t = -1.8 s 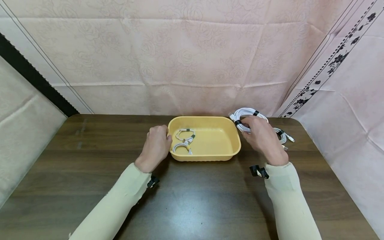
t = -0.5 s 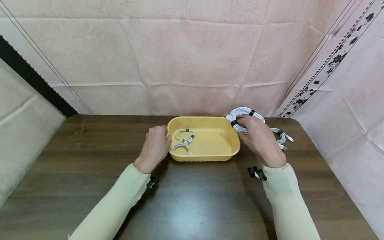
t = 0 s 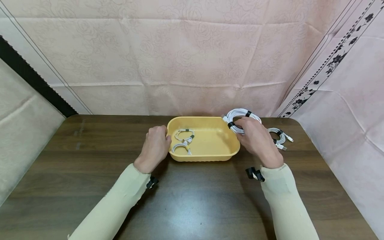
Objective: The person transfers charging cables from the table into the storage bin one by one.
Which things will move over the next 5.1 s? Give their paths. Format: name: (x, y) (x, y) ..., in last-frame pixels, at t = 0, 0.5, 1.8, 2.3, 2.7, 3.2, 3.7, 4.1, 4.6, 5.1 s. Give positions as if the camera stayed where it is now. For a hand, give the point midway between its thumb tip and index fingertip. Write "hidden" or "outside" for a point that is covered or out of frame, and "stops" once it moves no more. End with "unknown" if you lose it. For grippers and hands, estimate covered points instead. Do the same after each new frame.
large coiled white cable with black ties: (244, 121) (239, 123) (231, 124) (226, 127) (223, 127) (219, 129) (216, 131) (215, 132) (214, 133) (213, 135)
right hand: (235, 131) (231, 132) (226, 137) (222, 139) (219, 140) (214, 140) (212, 141) (211, 142) (211, 145) (209, 147)

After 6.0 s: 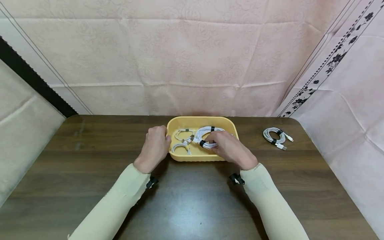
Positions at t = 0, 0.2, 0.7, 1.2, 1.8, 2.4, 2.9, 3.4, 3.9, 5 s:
right hand: (211, 148) (211, 149) (210, 149) (209, 148) (209, 151) (211, 150) (211, 150) (211, 146) (213, 143) (223, 137)

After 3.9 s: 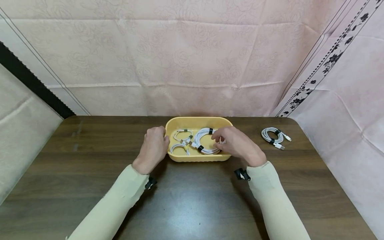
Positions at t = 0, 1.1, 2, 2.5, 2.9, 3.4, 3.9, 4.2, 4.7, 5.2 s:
right hand: (212, 143) (222, 137) (231, 132) (236, 130) (239, 128) (241, 129) (244, 129) (245, 129) (249, 129) (253, 129)

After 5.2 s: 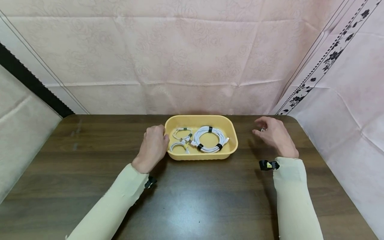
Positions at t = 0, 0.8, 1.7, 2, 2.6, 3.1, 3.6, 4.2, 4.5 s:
right hand: (253, 127) (256, 128) (259, 129) (261, 130) (264, 132) (264, 133) (265, 134) stops

